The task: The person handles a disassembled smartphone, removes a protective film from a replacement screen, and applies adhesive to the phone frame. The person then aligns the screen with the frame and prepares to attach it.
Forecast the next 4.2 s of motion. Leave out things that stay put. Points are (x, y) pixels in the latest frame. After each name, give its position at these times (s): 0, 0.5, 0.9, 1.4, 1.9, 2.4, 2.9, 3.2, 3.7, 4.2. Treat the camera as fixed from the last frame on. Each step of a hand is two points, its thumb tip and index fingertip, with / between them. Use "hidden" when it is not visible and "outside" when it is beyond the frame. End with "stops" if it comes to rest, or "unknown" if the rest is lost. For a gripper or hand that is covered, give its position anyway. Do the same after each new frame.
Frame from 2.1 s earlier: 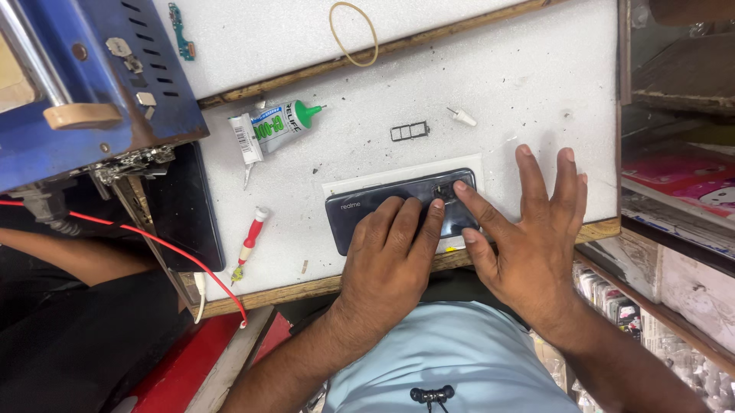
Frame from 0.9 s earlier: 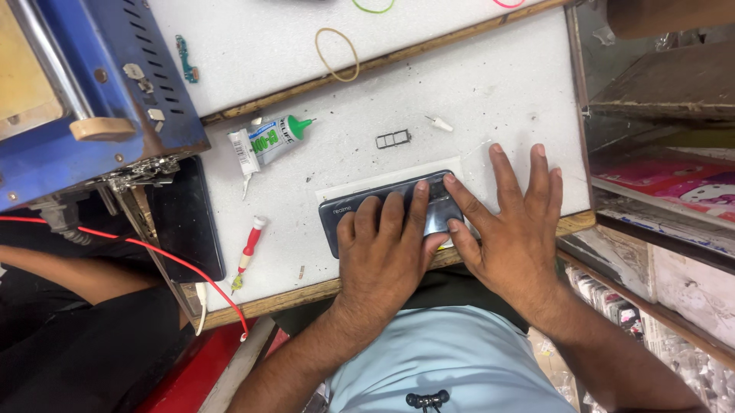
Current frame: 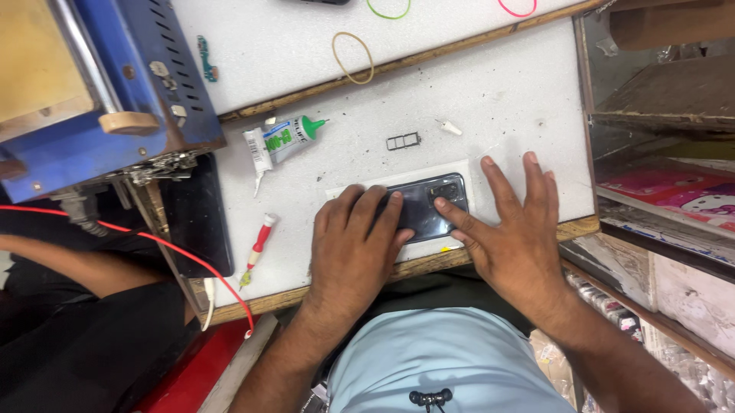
dark blue smartphone body: (404, 213) (409, 215) (411, 209) (417, 218) (364, 241) (433, 249) (436, 267) (435, 270) (406, 257) (409, 299)
replacement phone screen: hidden hidden hidden hidden hidden (424, 246) (435, 267) (434, 271) (401, 259) (405, 307)
left hand: (410, 236)/(396, 197) (409, 245)/(393, 184) (411, 242)/(400, 179) (414, 247)/(398, 194) (366, 252)/(352, 247) (428, 299)/(412, 262) (388, 265)/(370, 218) (409, 270)/(391, 215) (407, 279)/(378, 211) (356, 315)/(333, 278)
right hand: (454, 237)/(438, 210) (450, 238)/(453, 208) (431, 236)/(424, 204) (473, 208)/(480, 178) (478, 263)/(476, 259) (471, 250)/(422, 208) (475, 251)/(404, 252) (467, 263)/(421, 221) (430, 291)/(414, 237) (427, 297)/(378, 262)

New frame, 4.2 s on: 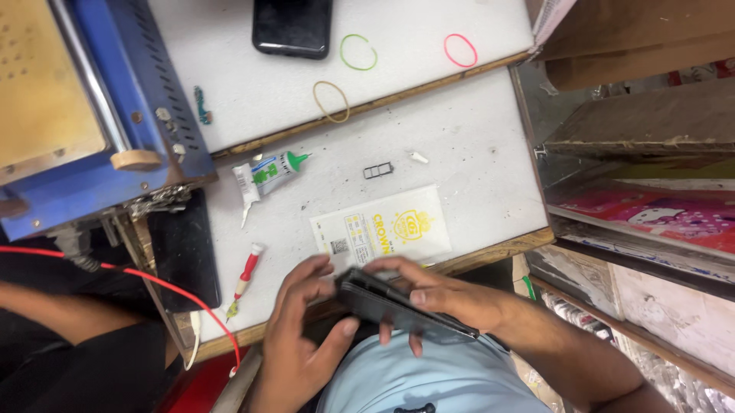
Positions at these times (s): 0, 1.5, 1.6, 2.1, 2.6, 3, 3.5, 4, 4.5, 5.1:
dark blue smartphone body: (400, 303) (328, 260) (327, 259) (325, 261) (330, 244) (344, 235) (348, 237) (347, 237) (344, 236) (335, 243)
replacement phone screen: (396, 310) (327, 292) (326, 291) (323, 293) (332, 270) (349, 250) (351, 253) (351, 253) (348, 251) (344, 263)
white Crown screen packet: (381, 232) (381, 232) (381, 232) (381, 232) (475, 195) (444, 216) (447, 209) (500, 191) (458, 187) (454, 172)
left hand: (350, 322)/(327, 287) (270, 301)/(284, 292) (268, 301)/(283, 289) (266, 303)/(278, 290) (279, 282)/(293, 274) (298, 265)/(315, 259) (296, 269)/(318, 256) (298, 270)/(317, 255) (297, 271)/(315, 256) (270, 266)/(305, 251)
right hand: (417, 295)/(368, 271) (490, 132)/(488, 105) (489, 116)/(493, 98) (427, 215)/(433, 193) (541, 205)/(538, 196) (494, 246)/(507, 229) (428, 234)/(427, 186) (505, 163)/(521, 120) (461, 166)/(462, 125) (385, 287)/(344, 230)

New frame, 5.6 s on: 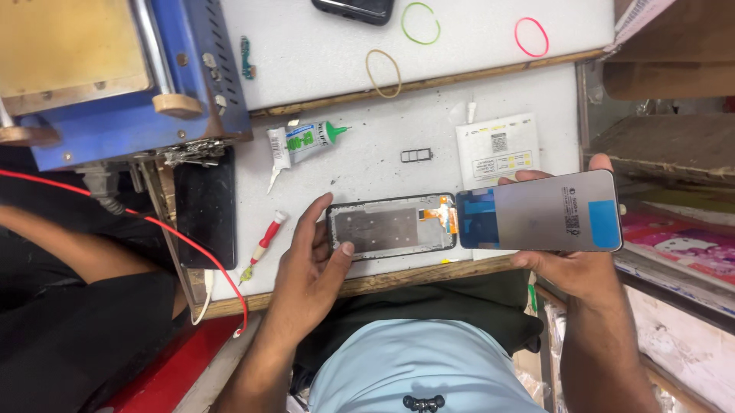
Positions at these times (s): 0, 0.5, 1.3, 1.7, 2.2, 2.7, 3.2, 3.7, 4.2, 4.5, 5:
replacement phone screen: (540, 213) (526, 208) (515, 206) stops
black smartphone in case: (354, 8) (354, 8) (354, 8) (354, 8) (354, 8) (354, 8) (354, 8) (354, 8) (354, 8) outside outside
left hand: (348, 247)/(329, 198) (293, 246)/(277, 221) (315, 239)/(297, 208) (360, 267)/(354, 210) (240, 229)/(241, 236) (164, 254)/(153, 244) (138, 183)/(120, 168) (330, 187)/(325, 169) (420, 24)/outside outside outside
right hand: (514, 258)/(594, 156) (590, 202)/(603, 160) (538, 240)/(538, 251) (494, 243)/(505, 193) (502, 240)/(506, 212) (607, 210)/(612, 207) (498, 235)/(505, 222) (483, 232)/(486, 217) (474, 231)/(489, 208) (477, 227)/(494, 204) (477, 232)/(497, 206)

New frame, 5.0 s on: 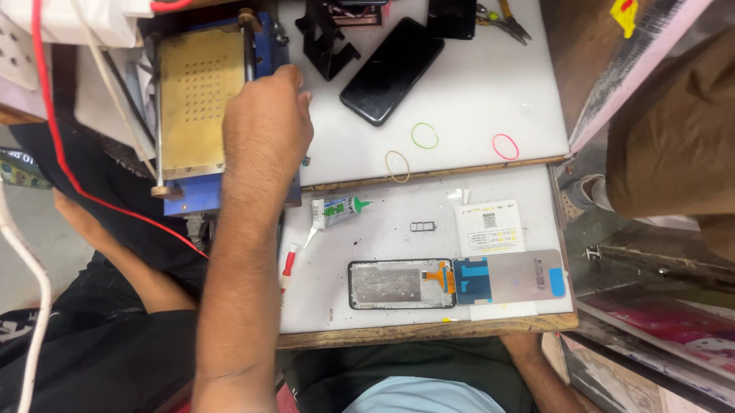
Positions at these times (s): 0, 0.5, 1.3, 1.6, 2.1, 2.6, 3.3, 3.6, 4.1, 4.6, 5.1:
black smartphone in case: (392, 71) (392, 71) (392, 71) (398, 66) (424, 64) (424, 64) hidden hidden hidden hidden hidden
black phone stand: (326, 41) (313, 24) (318, 39) (325, 50) (325, 50) (325, 50) hidden hidden hidden hidden hidden
left hand: (312, 102)/(299, 95) (343, 74)/(349, 40) (350, 91)/(334, 77) (385, 118)/(366, 77) (393, 141)/(390, 106) (297, 260)/(291, 246) (346, 269)/(335, 245) (357, 271)/(353, 250) (280, 260)/(278, 268) (324, 245)/(315, 230) (369, 220)/(368, 206)
right hand: (487, 308)/(506, 285) (484, 301)/(497, 281) (489, 298)/(503, 275) (489, 297)/(507, 275) (494, 298)/(508, 279) (528, 293)/(539, 276) (489, 332)/(486, 328) (412, 343)/(401, 312) (419, 334)/(426, 339) (412, 336)/(421, 336) (414, 343)/(425, 342)

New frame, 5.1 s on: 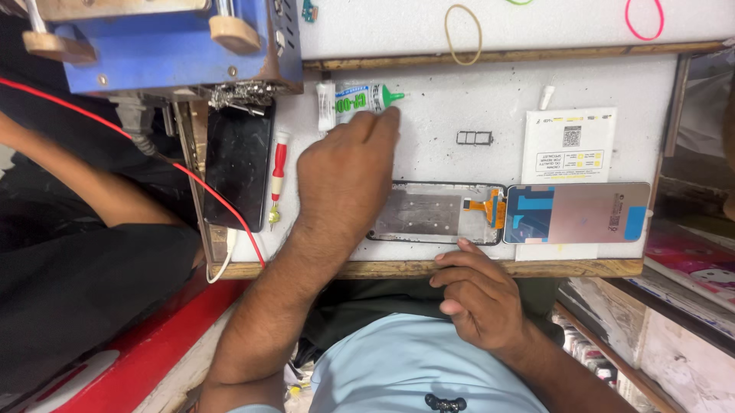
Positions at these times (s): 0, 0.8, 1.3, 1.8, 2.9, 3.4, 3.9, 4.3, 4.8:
glue tube with green nozzle: (355, 102) (315, 133) stops
left hand: (391, 135)/(391, 113) (280, 163)/(260, 150) (255, 173)/(235, 155) (165, 111)/(148, 102) (427, 251)/(430, 242) (498, 200)/(496, 186) (503, 198)/(500, 187) stops
right hand: (437, 303)/(447, 296) (466, 279)/(462, 258) (451, 268)/(459, 231) (462, 263)/(464, 236) (492, 253)/(504, 223) (469, 268)/(484, 234) (448, 278)/(457, 250) stops

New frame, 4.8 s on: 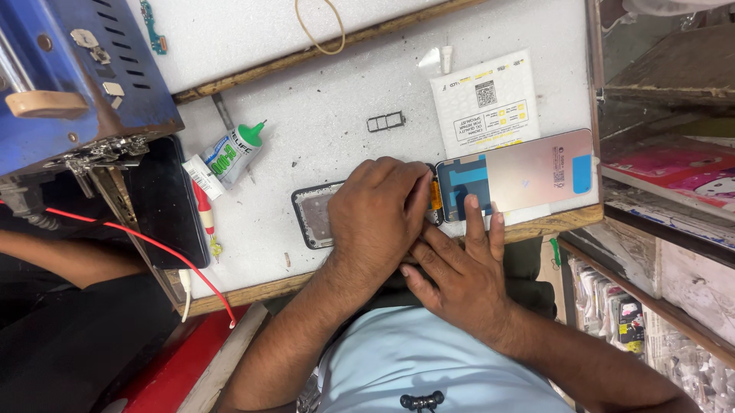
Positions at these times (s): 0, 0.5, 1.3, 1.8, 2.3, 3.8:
left hand: (425, 177)/(417, 172) (428, 176)/(420, 171) (374, 186)/(366, 190) (357, 295)/(357, 283) (359, 220)/(352, 209) (249, 241)/(243, 232)
right hand: (405, 264)/(409, 239) (406, 264)/(409, 239) (406, 265)/(405, 231) (391, 299)/(396, 272) (378, 277)/(373, 265) (374, 279)/(363, 259)

